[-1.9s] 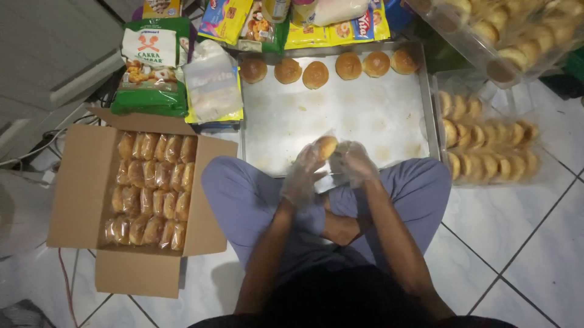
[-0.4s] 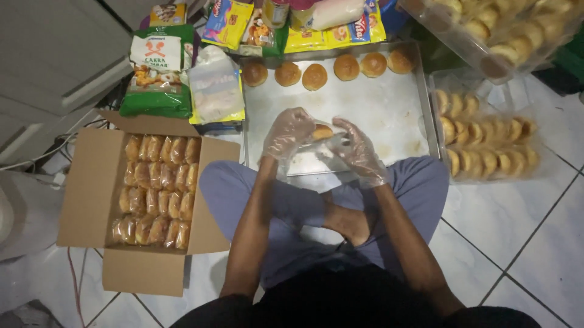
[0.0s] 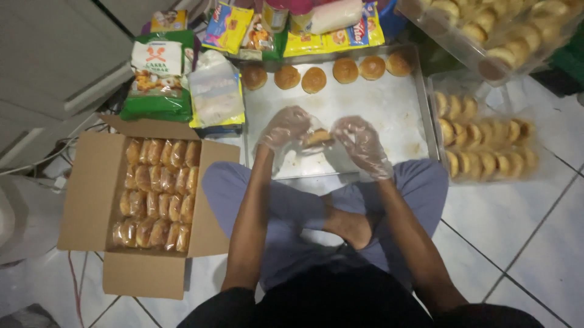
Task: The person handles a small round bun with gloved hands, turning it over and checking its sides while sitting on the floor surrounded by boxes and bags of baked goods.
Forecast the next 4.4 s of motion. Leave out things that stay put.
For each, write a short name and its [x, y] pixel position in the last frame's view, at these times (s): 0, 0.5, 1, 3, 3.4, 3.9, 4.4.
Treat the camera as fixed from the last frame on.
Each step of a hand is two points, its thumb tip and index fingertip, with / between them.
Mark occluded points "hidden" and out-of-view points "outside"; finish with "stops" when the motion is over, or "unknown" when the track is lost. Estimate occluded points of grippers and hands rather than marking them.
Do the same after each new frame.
bun in clear plastic wrapper: [317, 138] [335, 142] [311, 154] [464, 123] [542, 91] [541, 91] hidden
left hand: [306, 126]/[308, 121] [311, 147]/[296, 116] [328, 169]/[319, 148] [329, 166]/[325, 146] [330, 160]/[326, 141] [331, 149]/[327, 134] [332, 152]/[329, 137]
right hand: [333, 130]/[337, 130] [340, 125]/[344, 127] [320, 154]/[330, 131] [495, 125]/[509, 119] [556, 95]/[564, 90] [519, 98]/[541, 90] [508, 87]/[519, 85]

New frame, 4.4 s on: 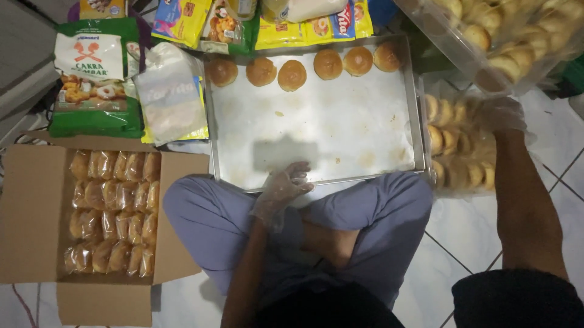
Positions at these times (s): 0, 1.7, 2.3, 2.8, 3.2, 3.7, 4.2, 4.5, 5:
round golden bun: [221, 71] [221, 71] [221, 71] [226, 66] [249, 91] [281, 123] [323, 146] [330, 148] [323, 146]
left hand: [312, 187]/[308, 166] [315, 159]/[312, 152] [266, 76]/[256, 68] [235, 60]/[226, 58] [238, 58]/[228, 61] [281, 114]/[280, 116] [321, 160]/[318, 154] [328, 169]/[323, 165] [311, 144]/[309, 141]
right hand: [501, 97]/[514, 96] [539, 112]/[538, 112] [317, 156]/[320, 142] [314, 153]/[317, 141] [312, 153]/[313, 144] [308, 153]/[317, 139] [312, 167]/[324, 149] [335, 156]/[332, 152] [306, 180]/[325, 148]

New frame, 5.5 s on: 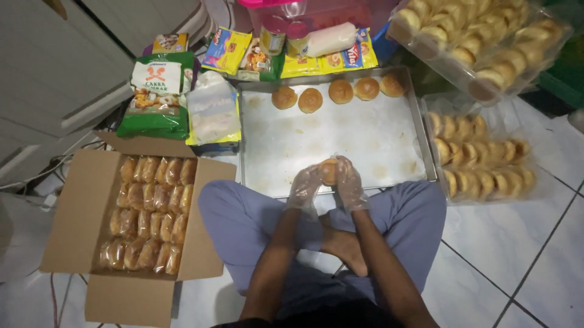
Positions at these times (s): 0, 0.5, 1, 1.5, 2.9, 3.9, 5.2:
round golden bun: [329, 171] [324, 174] [313, 182] [315, 180] [313, 179] [313, 182] [320, 177]
left hand: [308, 166]/[316, 161] [323, 171]/[318, 165] [304, 189]/[302, 171] [318, 190]/[307, 170] [309, 182]/[303, 168] [305, 166]/[304, 166] [319, 174]/[311, 167]
right hand: [340, 162]/[336, 153] [330, 175]/[332, 157] [300, 202]/[316, 170] [317, 186]/[324, 169] [313, 187]/[325, 165] [311, 191]/[323, 167] [320, 188]/[327, 160]

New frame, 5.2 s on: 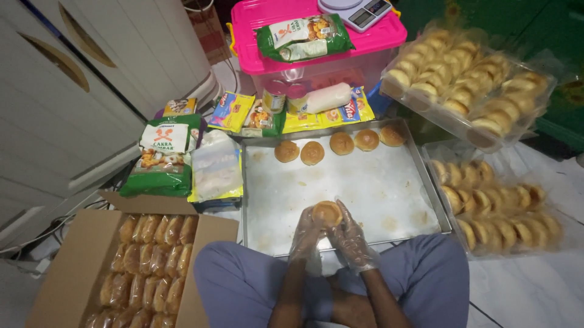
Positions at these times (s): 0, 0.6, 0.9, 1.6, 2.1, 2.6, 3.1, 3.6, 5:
round golden bun: [327, 215] [329, 218] [329, 221] [325, 223] [336, 219] [336, 223] [340, 221] [341, 215] [343, 224]
left hand: [329, 215]/[321, 209] [324, 222]/[324, 214] [319, 226]/[319, 217] [320, 217]/[321, 217] [331, 234]/[329, 212] [329, 215]/[328, 209] [337, 230]/[336, 212] [329, 221]/[328, 213] [335, 225]/[337, 218]
right hand: [330, 228]/[335, 201] [331, 227]/[338, 206] [328, 229]/[338, 205] [325, 234]/[340, 205] [341, 220]/[345, 205] [341, 214]/[337, 208] [345, 217]/[341, 212] [350, 214]/[346, 207] [351, 216]/[339, 210]

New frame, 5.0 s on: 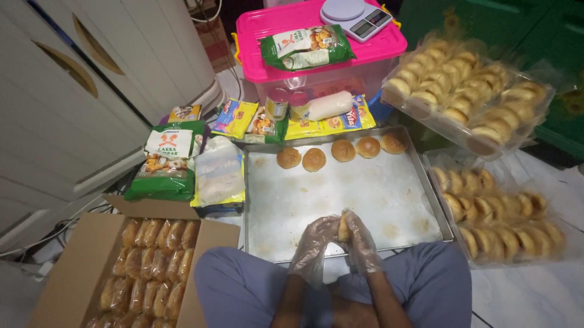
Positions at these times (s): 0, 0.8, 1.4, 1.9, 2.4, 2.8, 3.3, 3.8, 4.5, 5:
left hand: [335, 228]/[338, 220] [326, 225]/[327, 219] [320, 226]/[321, 212] [333, 237]/[339, 224] [332, 234]/[331, 222] [333, 233]/[334, 217] [328, 235]/[329, 223] [330, 236]/[337, 223] [327, 239]/[328, 220] [334, 237]/[339, 221]

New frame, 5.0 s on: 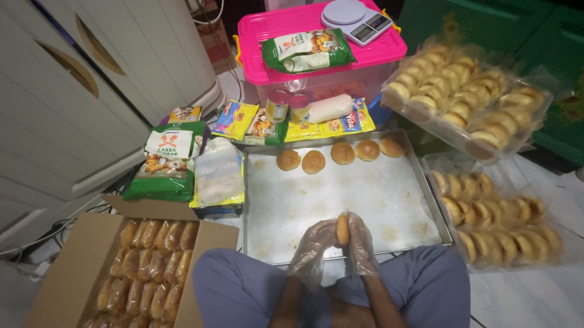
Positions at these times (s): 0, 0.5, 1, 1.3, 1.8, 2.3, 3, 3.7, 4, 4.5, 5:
round golden bun: [343, 230] [341, 227] [344, 228] [343, 230] [346, 233] [339, 230] [346, 230] [331, 225] [335, 235] [334, 225] [341, 224]
left hand: [334, 240]/[339, 224] [323, 239]/[324, 221] [323, 244]/[332, 226] [320, 238]/[323, 220] [326, 235]/[334, 225] [326, 233]/[326, 222] [329, 242]/[328, 225] [319, 224]/[323, 218] [329, 227]/[330, 222] [326, 223]/[325, 216] [334, 232]/[331, 222]
right hand: [351, 221]/[345, 214] [352, 221]/[345, 217] [352, 220]/[342, 216] [351, 225]/[345, 214] [359, 222]/[347, 220] [348, 227]/[345, 221] [351, 237]/[361, 225] [337, 227]/[339, 216] [341, 224]/[341, 218] [338, 225]/[346, 211] [341, 226]/[349, 213]

